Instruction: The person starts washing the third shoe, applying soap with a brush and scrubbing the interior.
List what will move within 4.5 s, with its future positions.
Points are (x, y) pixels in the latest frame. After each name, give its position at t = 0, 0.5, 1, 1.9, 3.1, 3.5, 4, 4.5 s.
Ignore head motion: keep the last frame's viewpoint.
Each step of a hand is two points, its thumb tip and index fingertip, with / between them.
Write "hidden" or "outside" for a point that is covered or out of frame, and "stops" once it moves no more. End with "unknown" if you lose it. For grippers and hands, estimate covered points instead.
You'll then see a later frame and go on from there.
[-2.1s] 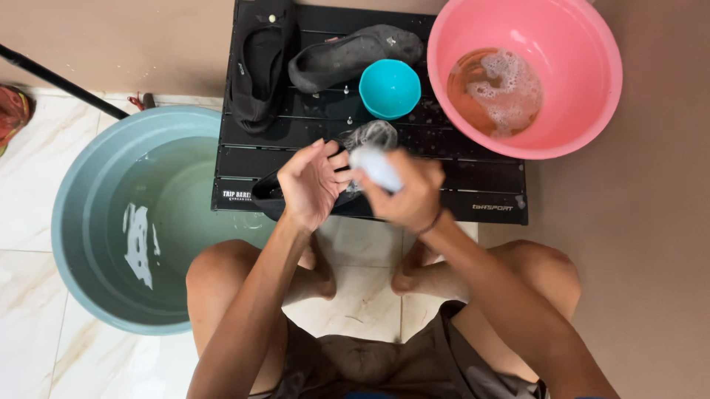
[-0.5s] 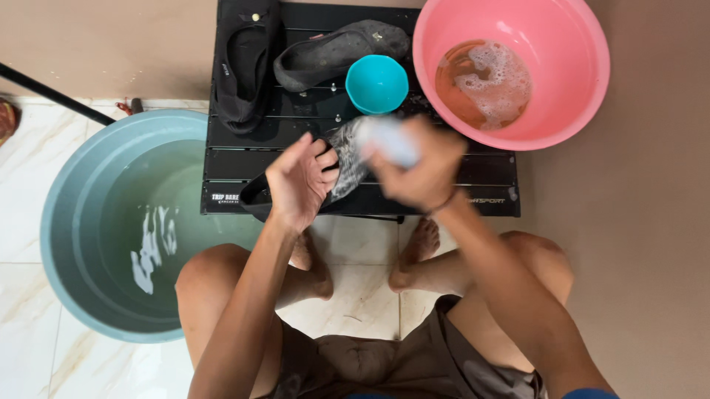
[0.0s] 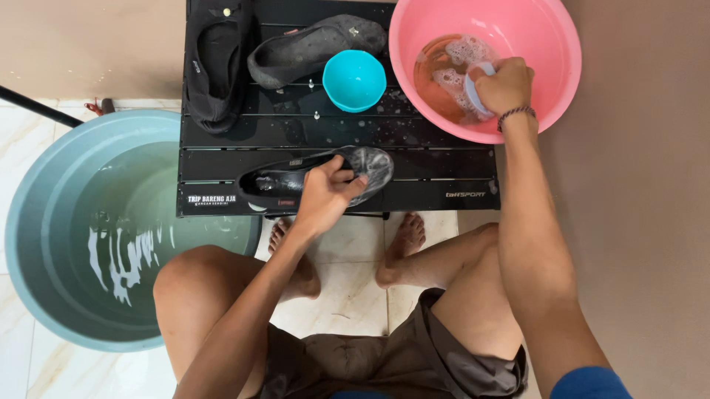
pale blue scrub brush with white bristles: (479, 91) (466, 78) (411, 90) (357, 153) (352, 154) (381, 136) (375, 133) (387, 130)
left hand: (367, 178)/(331, 179) (368, 176)/(349, 200) (316, 194)/(302, 193) (303, 211)/(319, 194) (311, 213)/(331, 188) (307, 213)/(329, 193) (307, 215)/(331, 193) (309, 215)/(335, 190)
right hand: (474, 72)/(479, 79) (465, 48)/(473, 72) (403, 74)/(414, 90) (335, 146)/(359, 155) (336, 145)/(356, 159) (369, 100)/(387, 122) (355, 122)/(386, 123) (370, 123)/(395, 123)

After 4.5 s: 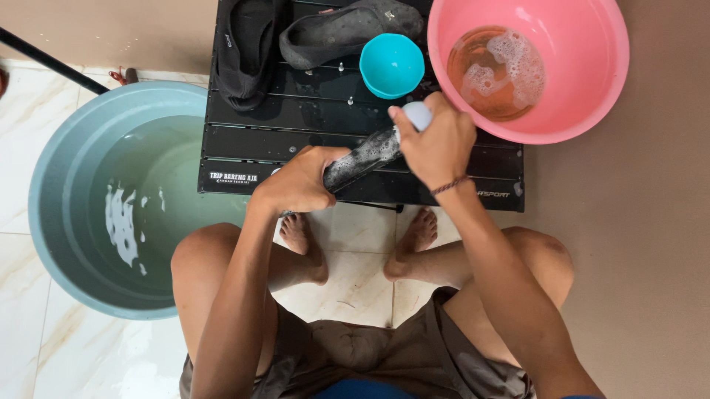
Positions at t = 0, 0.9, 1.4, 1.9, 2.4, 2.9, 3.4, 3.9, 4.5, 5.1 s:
soapy black slip-on shoe: (342, 172) (346, 177) (339, 155) (337, 154) (335, 156) (340, 148) (338, 171) (343, 163) (310, 182) (320, 179)
pale blue scrub brush with white bristles: (413, 120) (471, 84) (544, 74) (516, 86) (473, 68) (437, 102) (372, 140) (407, 109) (372, 138) (401, 133)
left hand: (326, 199)/(354, 177) (316, 199)/(336, 189) (322, 178)/(353, 152) (315, 182)/(345, 152) (418, 175)/(402, 175) (389, 116)/(394, 134) (362, 113)/(372, 126) (337, 103)/(366, 107) (342, 115)/(360, 152) (390, 180)/(381, 166)
right hand: (396, 111)/(422, 113) (474, 48)/(480, 68) (537, 59)/(540, 75) (514, 65)/(520, 81) (484, 43)/(475, 39) (453, 62)/(452, 95) (361, 140)/(376, 134) (415, 82)/(418, 92) (370, 117)/(382, 127) (413, 88)/(411, 116)

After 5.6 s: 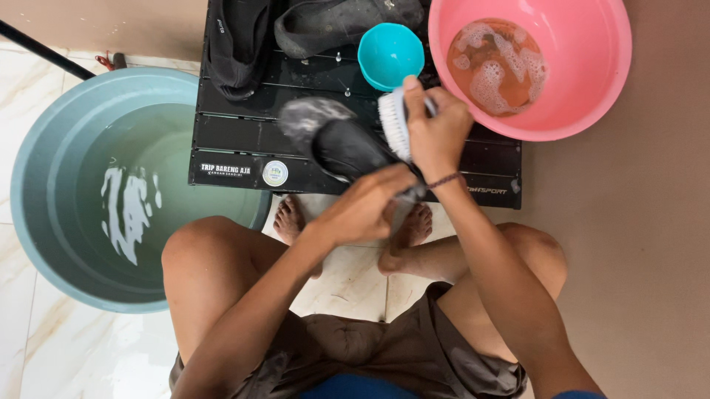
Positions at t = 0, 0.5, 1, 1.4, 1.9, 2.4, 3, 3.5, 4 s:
soapy black slip-on shoe: (349, 150) (319, 149) (329, 155) (342, 167) (341, 178) (333, 166) (331, 160) (328, 158) (336, 168)
pale blue scrub brush with white bristles: (404, 122) (402, 122) (367, 146) (379, 146) (378, 137) (377, 162) (378, 155) (384, 145) (371, 163)
left hand: (395, 208)/(419, 190) (334, 177)/(304, 195) (314, 180)/(314, 186) (309, 186)/(320, 183) (299, 179)/(319, 159) (296, 168)/(306, 156) (295, 159)/(304, 152) (289, 153)/(298, 144) (301, 161)/(306, 157)
right hand: (413, 81)/(413, 103) (405, 90)/(427, 124) (369, 116)/(393, 147) (379, 116)/(403, 148) (381, 106)/(403, 135) (379, 132)/(399, 166) (385, 128)/(398, 157) (394, 116)/(407, 147) (371, 137)/(384, 163)

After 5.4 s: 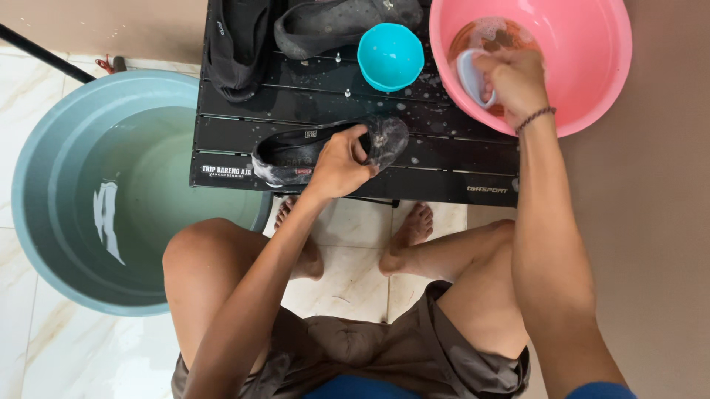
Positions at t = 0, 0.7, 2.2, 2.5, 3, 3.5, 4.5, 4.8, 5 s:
soapy black slip-on shoe: (330, 152) (343, 141) (348, 150) (344, 144) (351, 141) (364, 160) (345, 136) (362, 150) (323, 131)
pale blue scrub brush with white bristles: (476, 78) (352, 155) (403, 81) (401, 96) (415, 78) (420, 89) (331, 204) (420, 95) (418, 97)
left hand: (376, 169)/(369, 129) (328, 98)/(342, 109) (309, 118)/(361, 115) (290, 114)/(348, 109) (285, 108)/(342, 102) (311, 106)/(380, 122) (275, 100)/(347, 103) (316, 117)/(367, 121) (370, 141)/(346, 151)
right hand: (472, 61)/(470, 70) (339, 151)/(356, 145) (383, 65)/(418, 86) (394, 81)/(412, 92) (412, 64)/(427, 78) (402, 86)/(432, 93) (311, 218)/(337, 210) (410, 80)/(434, 99) (434, 66)/(442, 97)

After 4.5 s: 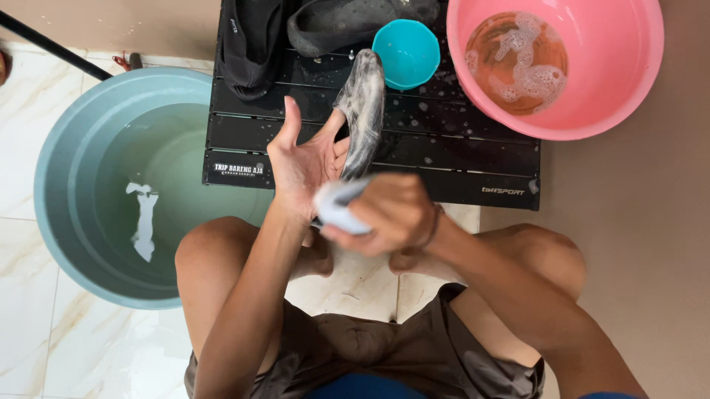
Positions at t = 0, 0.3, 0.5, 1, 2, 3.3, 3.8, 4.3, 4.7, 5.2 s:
soapy black slip-on shoe: (357, 135) (374, 150) (335, 131) (342, 155) (342, 148) (348, 152) (344, 149) (344, 147) (331, 136) (325, 152)
pale blue scrub brush with white bristles: (343, 206) (435, 95) (433, 97) (384, 127) (375, 126) (419, 110) (414, 107) (416, 103) (426, 110) (406, 109)
left hand: (287, 99)/(359, 102) (328, 117)/(380, 121) (383, 141)/(358, 151) (381, 169)/(381, 167) (378, 162)/(375, 166) (383, 157)/(397, 144) (378, 155)/(374, 163) (382, 146)/(380, 136) (380, 125)/(355, 131) (365, 131)/(362, 125)
right hand: (322, 220)/(348, 212) (425, 80)/(449, 99) (451, 65)/(458, 97) (362, 122)/(385, 128) (351, 123)/(382, 133) (408, 94)/(432, 110) (401, 91)/(433, 115) (408, 78)/(442, 109) (441, 71)/(443, 88) (395, 91)/(403, 84)

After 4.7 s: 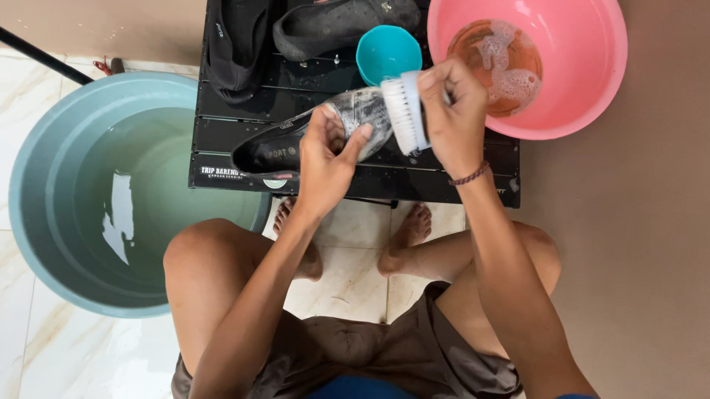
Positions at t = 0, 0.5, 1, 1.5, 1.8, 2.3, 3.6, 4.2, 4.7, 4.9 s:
soapy black slip-on shoe: (318, 137) (313, 154) (312, 153) (309, 154) (308, 147) (318, 142) (310, 121) (356, 165) (346, 165) (354, 154)
pale blue scrub brush with white bristles: (410, 111) (391, 110) (376, 128) (373, 136) (378, 122) (374, 144) (499, 88) (482, 76) (385, 130) (337, 184)
left hand: (367, 126)/(342, 132) (352, 132)/(349, 126) (343, 132)/(340, 124) (348, 134)/(348, 122) (348, 122)/(347, 113) (349, 121)/(350, 117) (330, 137)/(323, 140) (343, 157)/(355, 164) (336, 121)/(369, 132) (327, 115)/(368, 131)
right hand: (424, 73)/(426, 90) (380, 93)/(388, 86) (369, 114)/(373, 106) (372, 123)/(375, 119) (380, 107)/(383, 105) (369, 131)/(374, 128) (498, 67)/(503, 61) (510, 29)/(490, 25) (368, 126)/(398, 130) (317, 180)/(349, 189)

